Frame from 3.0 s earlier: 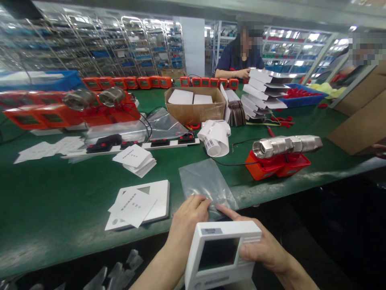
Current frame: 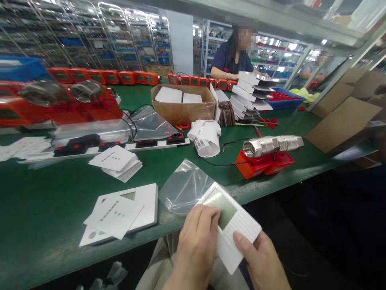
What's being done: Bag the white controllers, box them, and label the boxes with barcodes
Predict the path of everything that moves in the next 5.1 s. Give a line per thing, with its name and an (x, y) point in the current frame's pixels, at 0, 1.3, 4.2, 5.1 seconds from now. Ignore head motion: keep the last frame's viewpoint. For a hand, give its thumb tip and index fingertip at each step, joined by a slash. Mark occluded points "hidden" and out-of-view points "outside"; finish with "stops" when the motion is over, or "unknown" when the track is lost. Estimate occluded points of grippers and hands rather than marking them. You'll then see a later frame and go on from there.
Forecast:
white controller with screen: (229, 226) hidden (205, 181) (205, 181)
white controller with screen: (121, 214) (121, 214) (145, 212) (149, 208)
clear plastic bag: (186, 190) (188, 185) (193, 186) (193, 186)
left hand: (215, 218)/(221, 220) (216, 217)/(218, 215) (77, 231)/(84, 227) (57, 158)/(67, 154)

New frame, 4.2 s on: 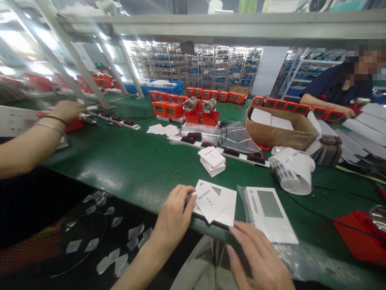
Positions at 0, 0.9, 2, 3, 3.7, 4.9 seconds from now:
white instruction card: (209, 201) (209, 201) hidden hidden hidden (220, 197)
clear plastic bag: hidden hidden (200, 124) (172, 167) (171, 202) hidden
left hand: (194, 194)/(195, 193) (188, 141)/(192, 140) (189, 142)/(194, 141) (153, 156)/(157, 142) (169, 201)/(158, 187) unknown
right hand: (233, 251)/(229, 233) (219, 148)/(215, 148) (209, 110)/(210, 114) (205, 170)/(189, 185) (182, 190)/(189, 204) (224, 206)/(217, 192)

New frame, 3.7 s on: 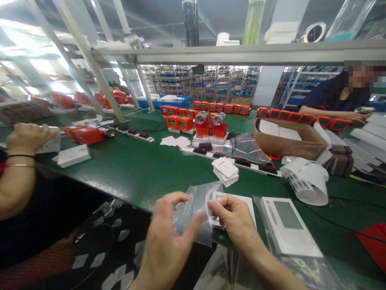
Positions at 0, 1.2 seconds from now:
right hand: (208, 200)/(214, 213) (243, 216)/(234, 203)

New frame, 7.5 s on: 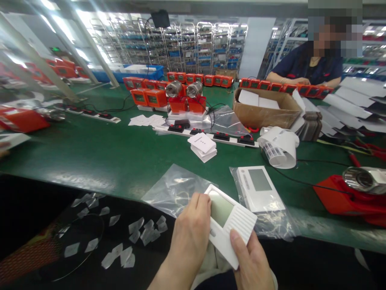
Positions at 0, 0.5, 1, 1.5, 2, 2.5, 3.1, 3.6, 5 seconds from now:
white controller with screen: (260, 189) (260, 189) (260, 189) (260, 189) (260, 189) (260, 189) (256, 187) (247, 186) (230, 172)
white controller with screen: (228, 223) (227, 222) (229, 224) (227, 219) (218, 213) (220, 190) (216, 190) (203, 191) (222, 182)
clear plastic bag: (263, 201) (263, 201) (263, 201) (263, 201) (263, 201) (263, 201) (255, 199) (246, 197) (231, 175)
clear plastic bag: (174, 192) (172, 194) (182, 187) (191, 181) (207, 205) (219, 190) (217, 197) (203, 200) (222, 183)
left hand: (206, 204)/(212, 210) (203, 202)/(206, 209) (210, 199)/(214, 203) (217, 213)/(221, 220) (227, 229)/(234, 238) (233, 224)/(242, 230) (222, 223)/(220, 192) (192, 221)/(195, 198) unknown
right hand: (234, 229)/(235, 212) (232, 227)/(232, 211) (234, 228)/(232, 212) (236, 226)/(231, 212) (237, 235)/(225, 212) unknown

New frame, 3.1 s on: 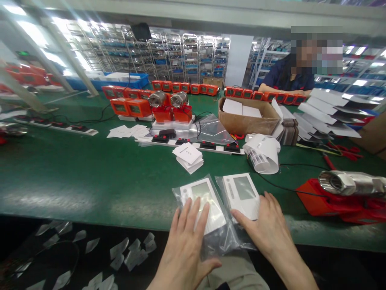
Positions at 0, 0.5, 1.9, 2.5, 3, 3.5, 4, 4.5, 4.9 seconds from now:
white controller with screen: (243, 197) (234, 197) (216, 186) (229, 186) (233, 180) (234, 173) stops
white controller with screen: (202, 205) (188, 208) (207, 197) (226, 197) (235, 192) (235, 184) stops
clear plastic bag: (242, 209) (234, 208) (217, 188) (230, 187) (235, 179) (239, 174) stops
clear plastic bag: (203, 213) (188, 219) (207, 199) (225, 198) (235, 194) (242, 184) stops
curled strip of barcode labels: (262, 153) (262, 153) (262, 153) (262, 153) (262, 153) (262, 153) (262, 153) (261, 141) (254, 141)
left hand: (210, 241)/(206, 207) (177, 244)/(179, 218) unknown
right hand: (237, 210)/(259, 198) (229, 203)/(247, 198) (210, 212)/(222, 181) (245, 208)/(231, 182) (253, 198)/(241, 171) (276, 173)/(272, 150) (282, 141)/(276, 137) (263, 122)/(262, 120) (255, 121)/(256, 115)

